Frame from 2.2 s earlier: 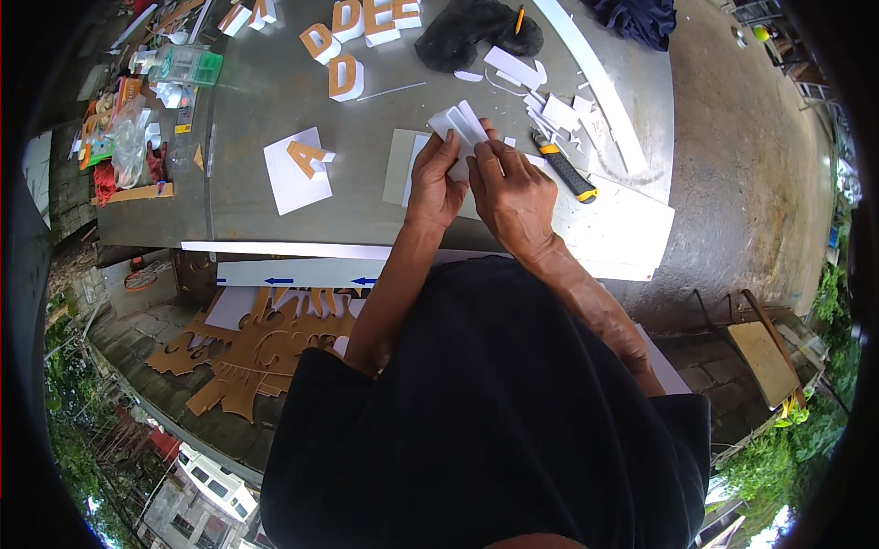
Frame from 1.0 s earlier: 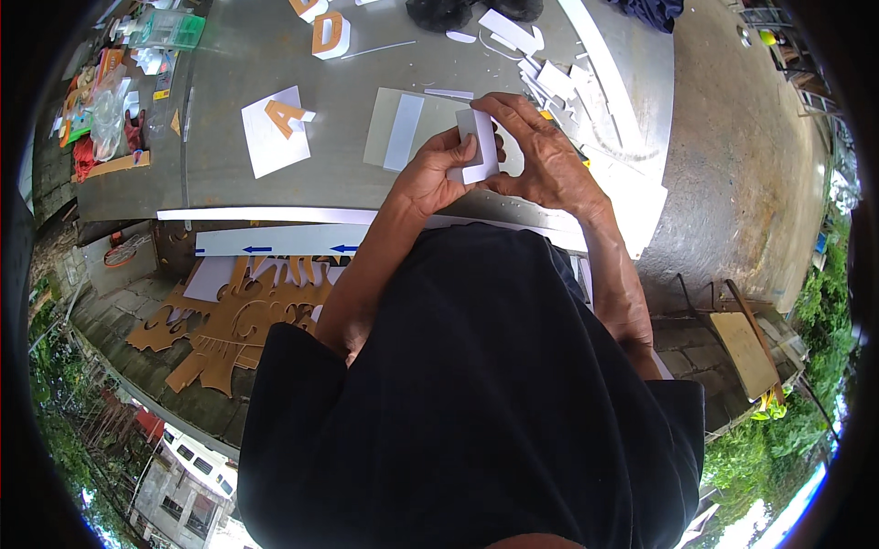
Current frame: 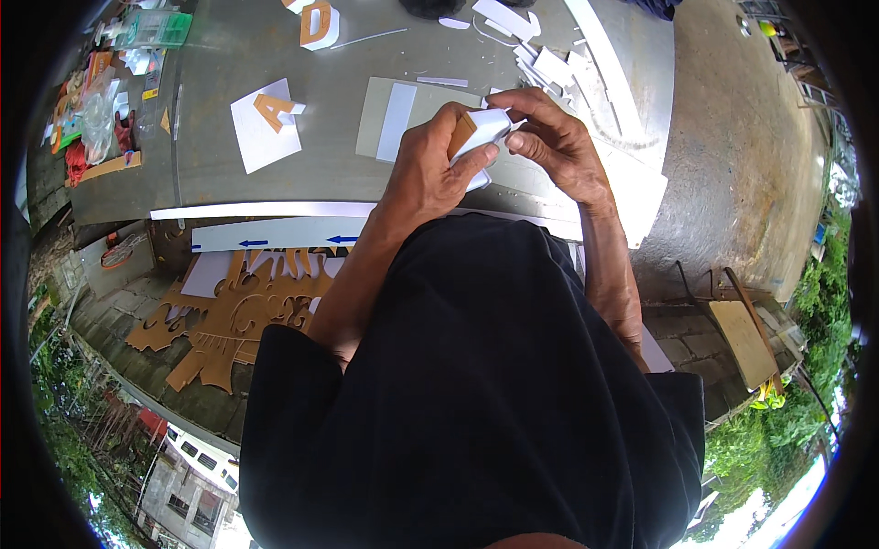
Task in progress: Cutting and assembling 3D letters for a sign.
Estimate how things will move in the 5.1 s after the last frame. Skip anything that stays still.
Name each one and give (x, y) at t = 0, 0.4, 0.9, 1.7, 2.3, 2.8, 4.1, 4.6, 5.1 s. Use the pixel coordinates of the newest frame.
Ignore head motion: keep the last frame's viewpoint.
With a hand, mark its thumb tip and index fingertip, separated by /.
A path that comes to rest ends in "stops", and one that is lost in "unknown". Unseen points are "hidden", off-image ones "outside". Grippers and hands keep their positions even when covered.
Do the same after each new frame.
3D letter L with brown face and white sides: (477, 137) (492, 146) (507, 140) (489, 136) (483, 143) (477, 140) (480, 139) (477, 158) (477, 162)
left hand: (495, 147)/(470, 126) (500, 160)/(487, 129) (489, 153)/(501, 117) (452, 125)/(464, 124) (455, 140)/(467, 135) (467, 155)/(469, 133) (469, 148)/(468, 142) (487, 158)/(484, 136) (494, 202)/(475, 124)
right hand: (506, 147)/(494, 104) (506, 157)/(495, 120) (496, 177)/(510, 126) (534, 115)/(520, 120) (514, 118)/(510, 121) (514, 115)/(511, 123) (510, 110)/(503, 119) (493, 132)/(487, 123) (484, 187)/(493, 120)

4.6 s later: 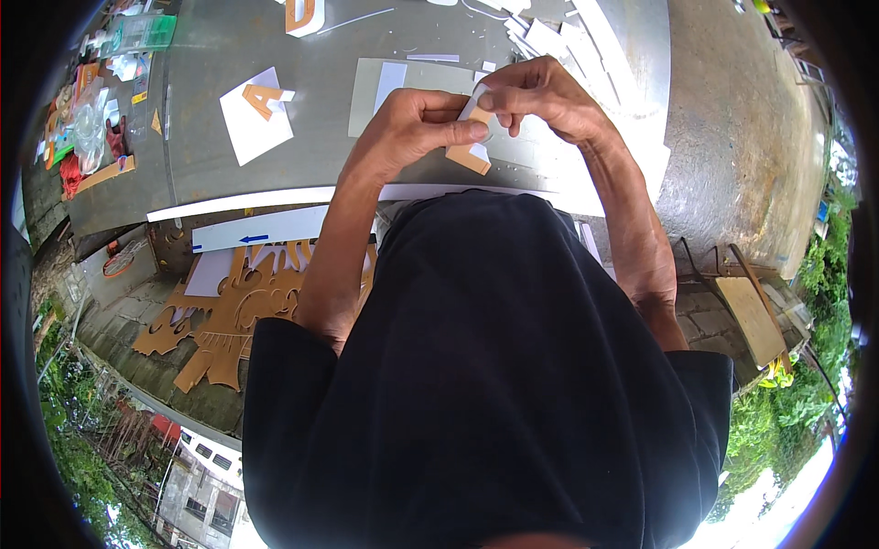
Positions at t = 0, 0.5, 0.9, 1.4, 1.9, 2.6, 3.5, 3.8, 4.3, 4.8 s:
3D letter L with brown face and white sides: (472, 132) (472, 132) (479, 161) (472, 165) (461, 168) (480, 177) (470, 174) (469, 174) (459, 169) (428, 111)
left hand: (483, 130)/(479, 110) (492, 173)/(468, 94) (488, 190)/(465, 110) (474, 192)/(458, 123) (465, 189)/(450, 124) (484, 200)/(469, 133) (471, 174)/(474, 142) (472, 171)/(470, 139) (455, 162)/(457, 138) (405, 95)/(423, 94)
right hand: (487, 103)/(482, 96) (480, 157)/(486, 89) (476, 161)/(477, 114) (464, 171)/(479, 123) (460, 173)/(471, 133) (497, 138)/(485, 137) (488, 136)/(479, 130) (485, 141)/(480, 122) (480, 161)/(478, 116) (484, 151)/(472, 122)

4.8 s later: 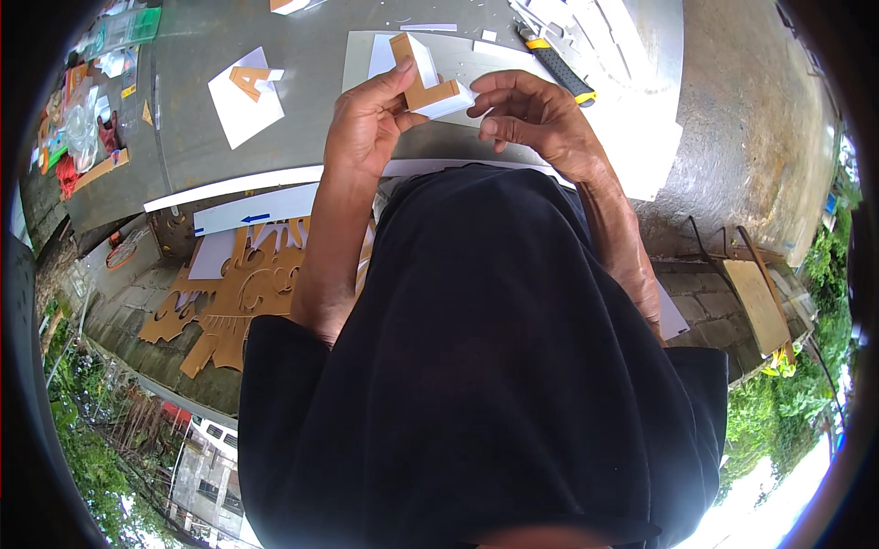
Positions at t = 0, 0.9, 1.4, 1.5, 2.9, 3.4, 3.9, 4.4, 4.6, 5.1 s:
3D letter L with brown face and white sides: (423, 82) (475, 60) (496, 42) (495, 42) (329, 92) (324, 101) (327, 47) outside outside outside
thin metal needle file: outside outside outside outside outside outside outside (557, 31) (521, 46) (492, 59)
left hand: (396, 66)/(418, 65) (470, 45)/(467, 53) (497, 30)/(484, 34) (496, 29)/(485, 33) (307, 97)/(324, 84) (302, 102)/(321, 91) (303, 47)/(315, 44) outside outside outside
right hand: (483, 124)/(470, 93) (502, 102)/(494, 67) (514, 81)/(508, 51) (514, 81)/(508, 51) (545, 20)/(541, 17) outside outside (496, 40)/(497, 29) (485, 46)/(478, 32) (461, 52)/(461, 36)

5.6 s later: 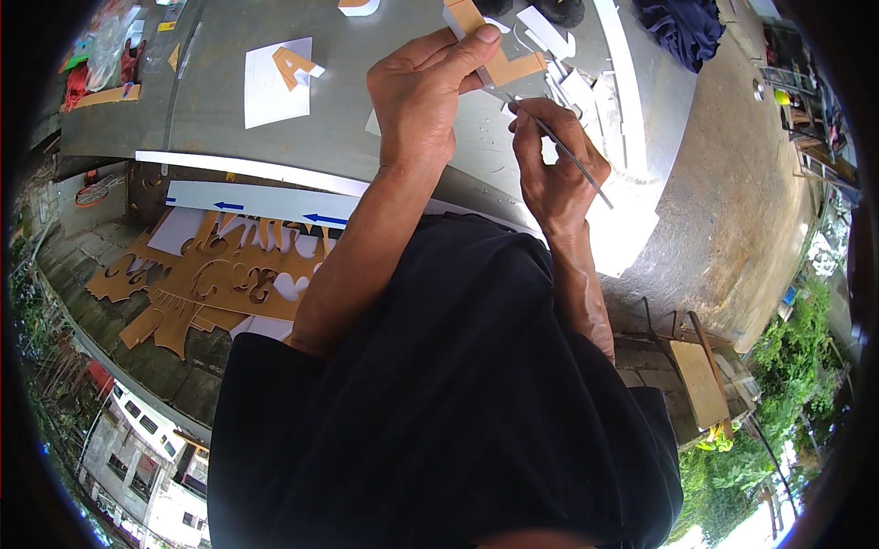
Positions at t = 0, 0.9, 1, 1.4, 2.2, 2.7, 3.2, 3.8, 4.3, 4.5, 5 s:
3D letter L with brown face and white sides: (490, 51) (490, 62) (488, 62) (495, 61) (502, 65) (492, 78) (484, 102) (483, 118) (481, 119) (486, 117) (502, 108)
thin metal needle file: (559, 145) (601, 135) (601, 138) (574, 142) (560, 156) (643, 156) (632, 132) (604, 121) (594, 126) (595, 123) (637, 116)
left hand: (490, 35)/(479, 29) (489, 45)/(482, 38) (488, 45)/(480, 39) (493, 46)/(486, 37) (498, 49)/(489, 37) (494, 78)/(488, 39) (485, 104)/(482, 63) (489, 126)/(477, 72) (489, 133)/(469, 70) (494, 130)/(474, 69) (518, 146)/(485, 63)
right hand: (517, 117)/(525, 106) (551, 103)/(561, 96) (551, 104)/(561, 97) (534, 109)/(542, 102) (520, 125)/(526, 115) (596, 131)/(596, 126) (585, 124)/(571, 111) (538, 102)/(534, 79) (520, 111)/(522, 80) (526, 113)/(525, 82) (575, 105)/(575, 86)

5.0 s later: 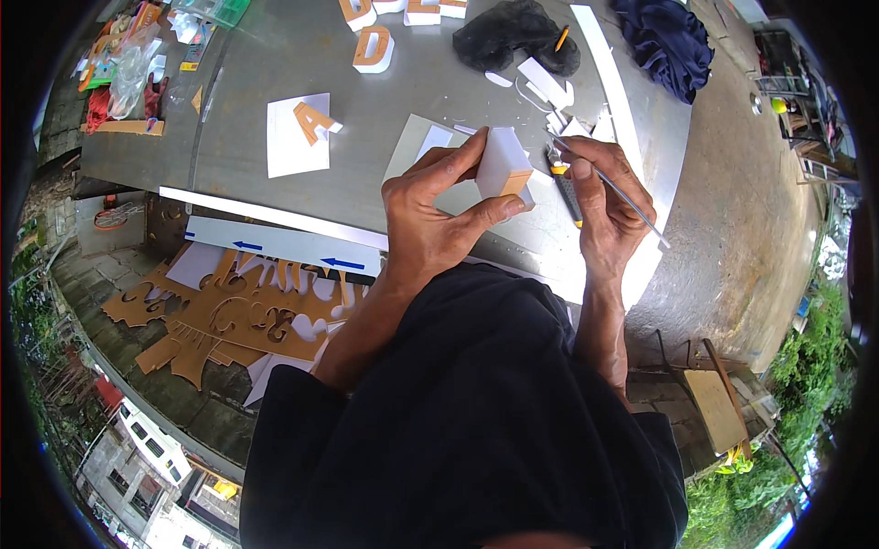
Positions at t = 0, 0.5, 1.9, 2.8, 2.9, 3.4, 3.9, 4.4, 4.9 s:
3D letter L with brown face and white sides: (504, 170) (482, 174) (494, 193) (493, 180) (490, 177) (489, 178) (488, 187) (479, 178) (485, 181)
thin metal needle file: (610, 185) (578, 174) (576, 141) (573, 171) (564, 183) (562, 172) (545, 165) (596, 154) (557, 172)
left hand: (520, 204)/(488, 129) (481, 181)/(472, 125) (493, 194)/(485, 142) (496, 182)/(485, 133) (493, 178)/(482, 131) (491, 182)/(480, 133) (491, 187)/(480, 139) (479, 178)/(471, 133) (486, 182)/(477, 136)
right hand: (568, 164)/(568, 146) (529, 180)/(526, 167) (528, 150)/(522, 136) (525, 168)/(524, 154) (520, 183)/(516, 168) (519, 180)/(515, 168) (515, 188)/(510, 179) (550, 173)/(541, 162) (516, 192)/(510, 184)

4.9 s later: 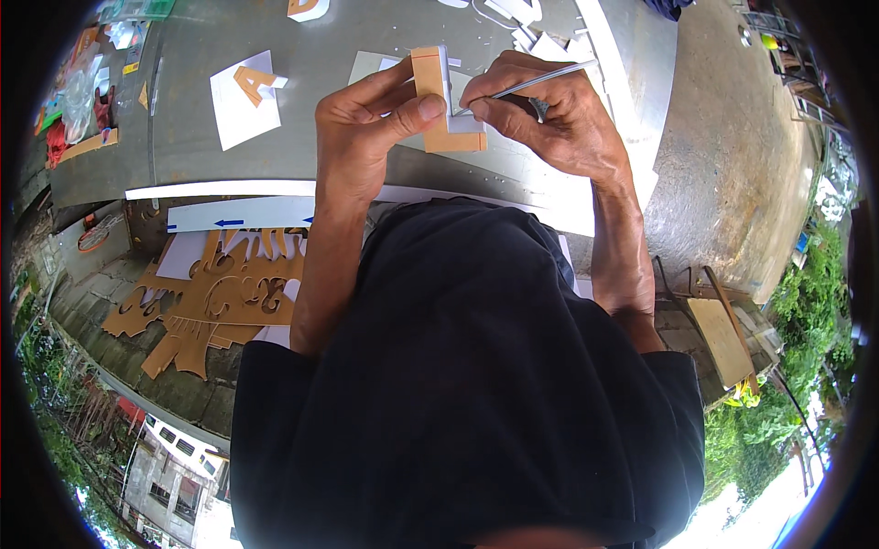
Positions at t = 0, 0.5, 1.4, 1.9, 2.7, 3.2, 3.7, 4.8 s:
3D letter L with brown face and white sides: (439, 104) (442, 106) (441, 108) (409, 95) (408, 87) (409, 86) (406, 89) (425, 95)
thin metal needle file: (525, 84) (527, 57) (598, 50) (573, 82) (542, 123) (547, 124) (535, 129) (568, 114)
left hand: (438, 105)/(424, 57) (442, 106)/(428, 60) (449, 119)/(426, 51) (398, 98)/(392, 50) (398, 80)/(384, 50) (401, 80)/(383, 51) (398, 84)/(381, 50) (426, 99)/(391, 40)
right hand: (477, 111)/(469, 104) (479, 78)/(468, 68) (548, 53)/(532, 41) (529, 84)/(509, 73) (495, 117)/(484, 102) (498, 117)/(488, 104) (491, 124)/(482, 114) (521, 111)/(511, 103)

